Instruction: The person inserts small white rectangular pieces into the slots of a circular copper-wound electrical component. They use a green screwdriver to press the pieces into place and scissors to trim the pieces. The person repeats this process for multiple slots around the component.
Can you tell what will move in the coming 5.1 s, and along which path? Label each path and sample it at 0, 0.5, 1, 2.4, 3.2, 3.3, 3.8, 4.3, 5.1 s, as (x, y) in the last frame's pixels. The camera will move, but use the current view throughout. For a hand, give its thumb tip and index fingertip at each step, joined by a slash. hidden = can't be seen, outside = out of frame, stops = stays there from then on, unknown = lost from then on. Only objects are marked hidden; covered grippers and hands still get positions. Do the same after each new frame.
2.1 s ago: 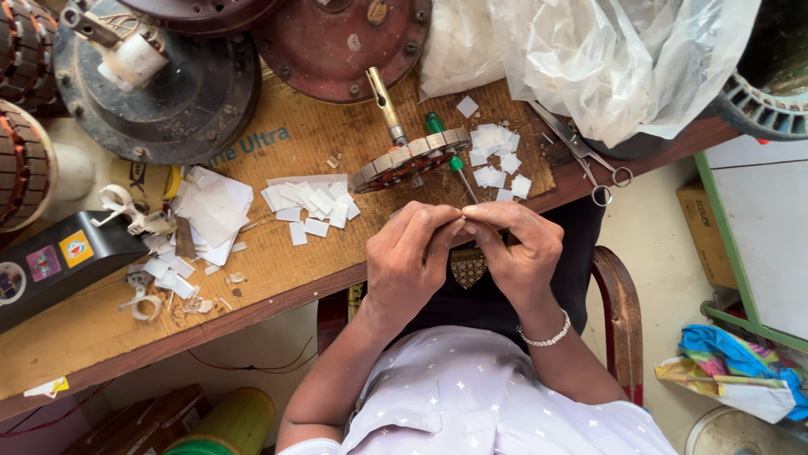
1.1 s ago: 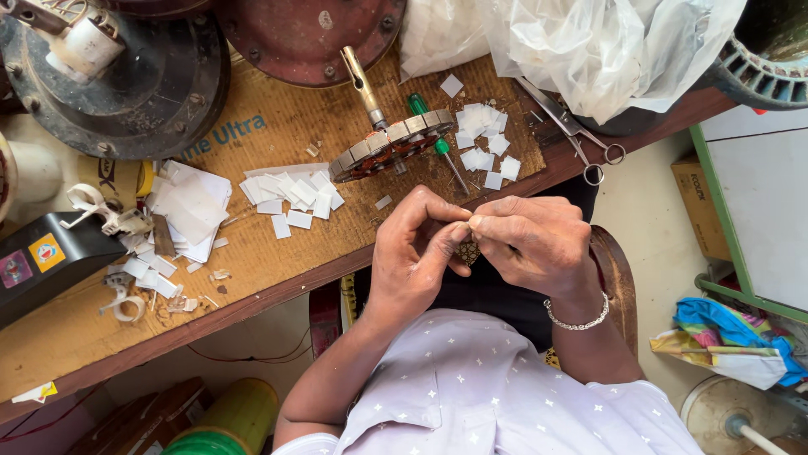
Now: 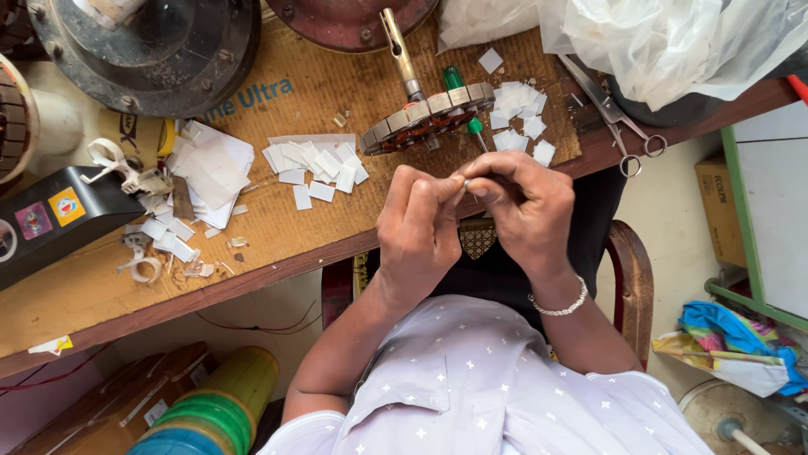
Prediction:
small folded white insulation piece: (466, 183) (453, 199) (451, 193) (442, 119) (434, 129) (432, 125) (444, 125) (438, 117) (429, 122)
left hand: (456, 183)/(453, 180) (449, 199)/(443, 189) (451, 199)/(441, 189) (422, 132)/(424, 79) (419, 133)/(434, 95) (422, 133)/(435, 92) (418, 134)/(433, 92) (427, 125)/(436, 85) (425, 138)/(418, 86)
right hand: (467, 179)/(473, 167) (454, 200)/(466, 186) (454, 199)/(460, 192) (464, 119)/(450, 110) (456, 131)/(443, 119) (457, 129)/(444, 117) (465, 118)/(456, 115) (458, 117)/(447, 107) (452, 127)/(438, 116)

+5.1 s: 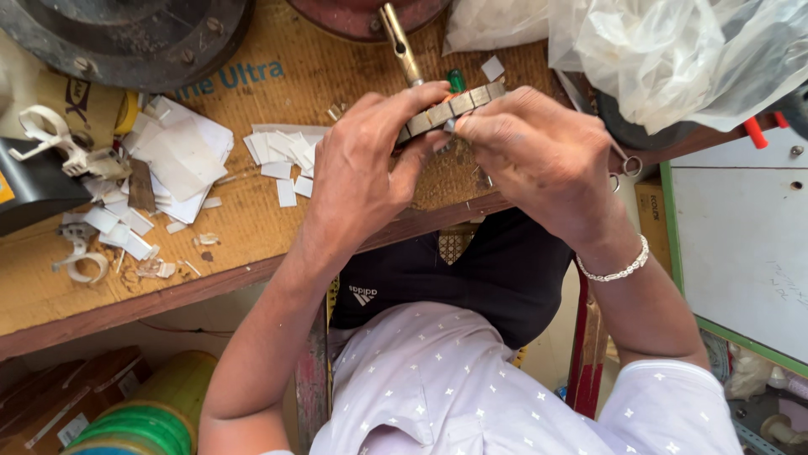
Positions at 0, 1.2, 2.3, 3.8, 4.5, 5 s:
copper-wound circular stator with shaft: (444, 115) (435, 112) (431, 160) (446, 160) (446, 99) (445, 96)
left hand: (437, 140)/(437, 86) (437, 136)/(425, 84) (445, 185)/(422, 132) (444, 170)/(426, 139) (453, 112)/(448, 56) (445, 110)/(452, 59)
right hand: (472, 133)/(465, 119) (469, 138)/(445, 121) (439, 179)/(453, 122) (449, 173)/(468, 129) (473, 112)/(476, 103) (475, 108)/(467, 101)

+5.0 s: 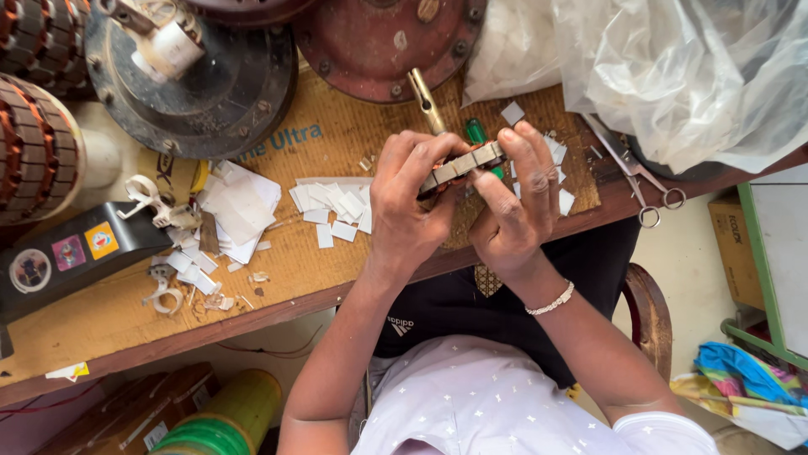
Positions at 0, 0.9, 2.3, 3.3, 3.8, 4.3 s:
copper-wound circular stator with shaft: (460, 168) (463, 188) (455, 186) (469, 173) (476, 171) (469, 187)
green-handled screwdriver: (495, 168) (579, 187) (521, 176) (539, 237) (545, 232) (583, 164)
left hand: (461, 178)/(461, 142) (459, 211)/(439, 177) (477, 190)/(463, 156) (481, 182)/(462, 158) (480, 185)/(453, 154) (468, 196)/(450, 165)
right hand: (490, 174)/(479, 173) (557, 205)/(566, 164) (492, 193)/(524, 159) (518, 249)/(563, 237) (530, 247)/(574, 233) (588, 160)/(587, 143)

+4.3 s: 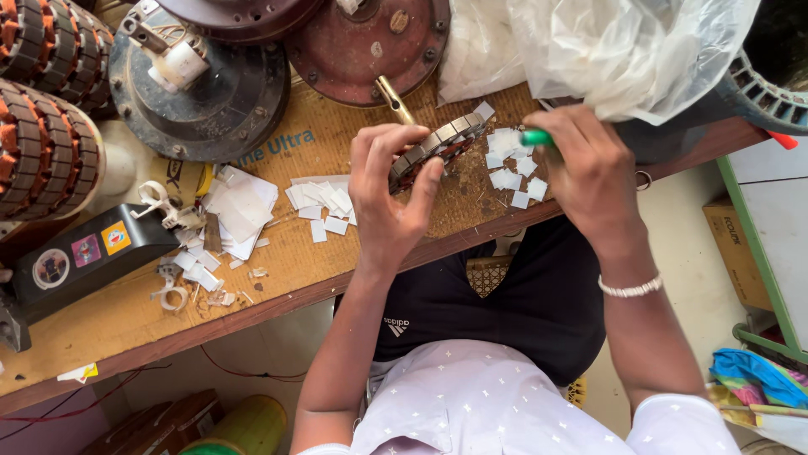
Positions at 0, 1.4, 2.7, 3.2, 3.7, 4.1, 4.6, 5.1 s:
copper-wound circular stator with shaft: (437, 150) (454, 173) (431, 175) (410, 139) (412, 139) (406, 132) (433, 144) (439, 152)
green-handled screwdriver: (543, 138) (519, 88) (519, 88) (519, 88) (519, 88) (519, 88) (517, 83) (547, 156)
left hand: (438, 161)/(418, 131) (457, 192)/(447, 157) (418, 194)/(432, 161) (407, 157)/(407, 111) (409, 151)/(416, 115) (416, 142)/(415, 116) (443, 160)/(445, 99) (447, 161)/(427, 139)
right hand: (547, 133)/(542, 117) (440, 259)/(437, 241) (477, 207)/(470, 194) (452, 156)/(429, 141) (437, 137)/(434, 147) (438, 134)/(432, 146) (542, 86)/(519, 62) (561, 172)/(589, 129)

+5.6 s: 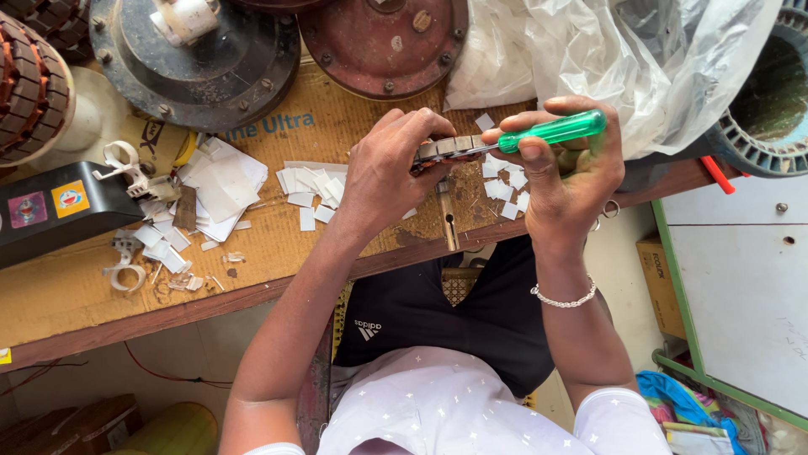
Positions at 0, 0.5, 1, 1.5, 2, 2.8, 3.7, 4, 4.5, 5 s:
copper-wound circular stator with shaft: (446, 152) (436, 142) (433, 138) (431, 131) (428, 137) (415, 137) (428, 160) stops
green-handled screwdriver: (520, 139) (496, 143) (484, 112) (477, 132) (493, 133) (519, 93) (550, 166) stops
steel scissors: (605, 206) (605, 206) (605, 206) (605, 206) (605, 206) (605, 206) (605, 206) (605, 206) (609, 178) (603, 186)
left hand: (460, 163)/(449, 135) (442, 160)/(440, 117) (445, 153)/(438, 115) (445, 150)/(435, 112) (441, 155)/(436, 115) (427, 153)/(417, 111) (397, 225)/(388, 211) (495, 242)/(505, 208) (485, 254)/(476, 205) (467, 249)/(464, 230)
right hand: (528, 144)/(551, 112) (485, 151)/(547, 101) (474, 119)/(529, 65) (467, 141)/(515, 94) (485, 147)/(537, 93) (517, 103)/(516, 61) (610, 218)/(605, 215) (577, 224)/(579, 225) (557, 237)/(569, 213) (558, 232)/(588, 199)

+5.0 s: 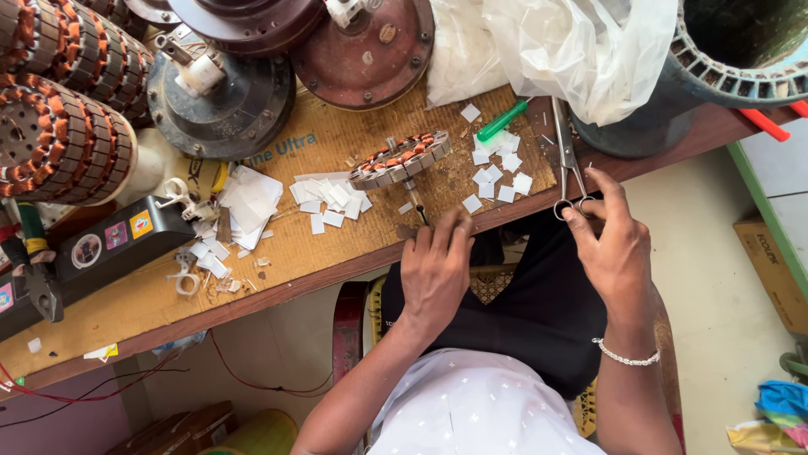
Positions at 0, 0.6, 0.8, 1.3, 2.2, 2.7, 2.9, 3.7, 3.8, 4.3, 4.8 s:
steel scissors: (566, 152) (576, 167) (566, 175) (562, 190) (576, 234) (520, 242) (515, 235) (513, 220) (520, 224) (648, 206) (640, 199)
small white rectangular insulation piece: (472, 203) (472, 203) (472, 203) (477, 211) (514, 228) (513, 203) (511, 197) (505, 197) (506, 192) (531, 212) (551, 228)
left hand: (469, 240)/(461, 221) (457, 243)/(466, 232) (468, 236)/(460, 214) (469, 232)/(471, 225) (506, 230)/(511, 221) (509, 201)/(513, 195) (506, 198)/(508, 195) (500, 192)/(502, 195) (498, 190)/(502, 193) (519, 210)/(521, 212) (539, 234)/(546, 215)
right hand: (567, 213)/(595, 174) (583, 222)/(619, 184) (564, 235)/(584, 196) (544, 262)/(548, 234) (532, 297)/(532, 279) (511, 322)/(497, 282) (503, 318)/(490, 279) (506, 304)/(500, 282) (507, 302)/(505, 281) (565, 253)/(581, 217) (557, 233)/(582, 219)

